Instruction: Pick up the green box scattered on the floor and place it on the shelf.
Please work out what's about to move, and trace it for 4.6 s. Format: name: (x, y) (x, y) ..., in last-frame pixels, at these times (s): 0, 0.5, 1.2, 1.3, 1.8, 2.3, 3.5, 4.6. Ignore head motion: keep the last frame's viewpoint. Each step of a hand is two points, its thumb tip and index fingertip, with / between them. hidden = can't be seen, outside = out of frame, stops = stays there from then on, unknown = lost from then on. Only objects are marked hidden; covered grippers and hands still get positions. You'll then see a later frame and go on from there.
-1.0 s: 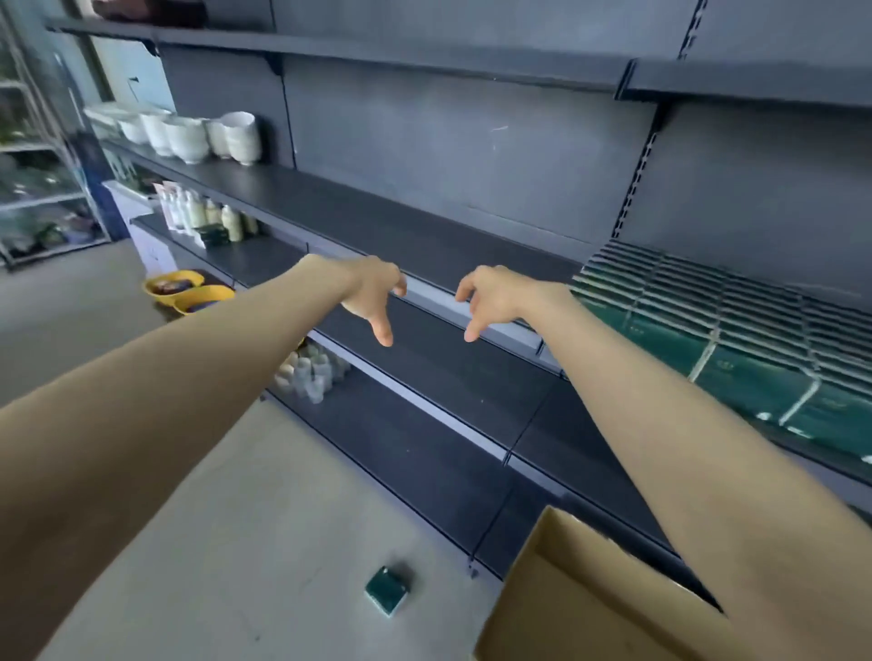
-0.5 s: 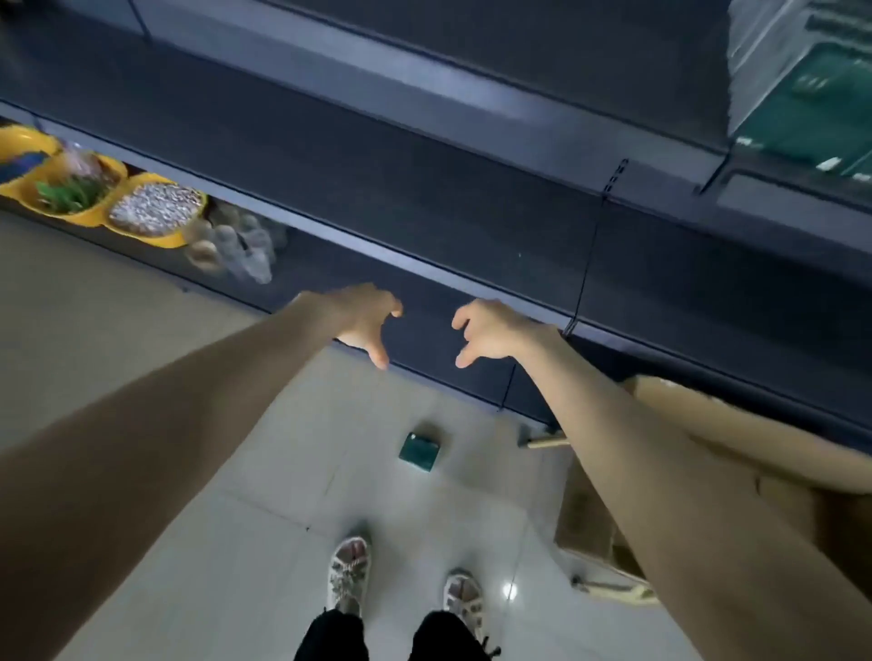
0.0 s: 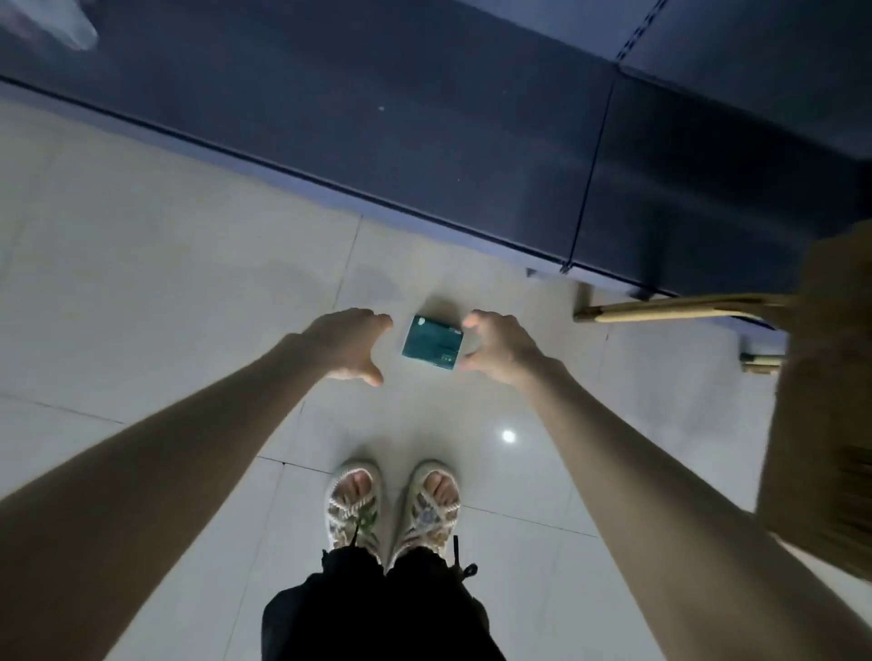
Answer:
small green box: (432, 342) (429, 345) (709, 310) hidden hidden hidden hidden hidden
left hand: (383, 376)/(381, 324) (402, 382)/(392, 341) (698, 388)/(613, 312) unknown
right hand: (461, 363)/(464, 330) (436, 355)/(451, 326) (708, 342)/(704, 346) unknown

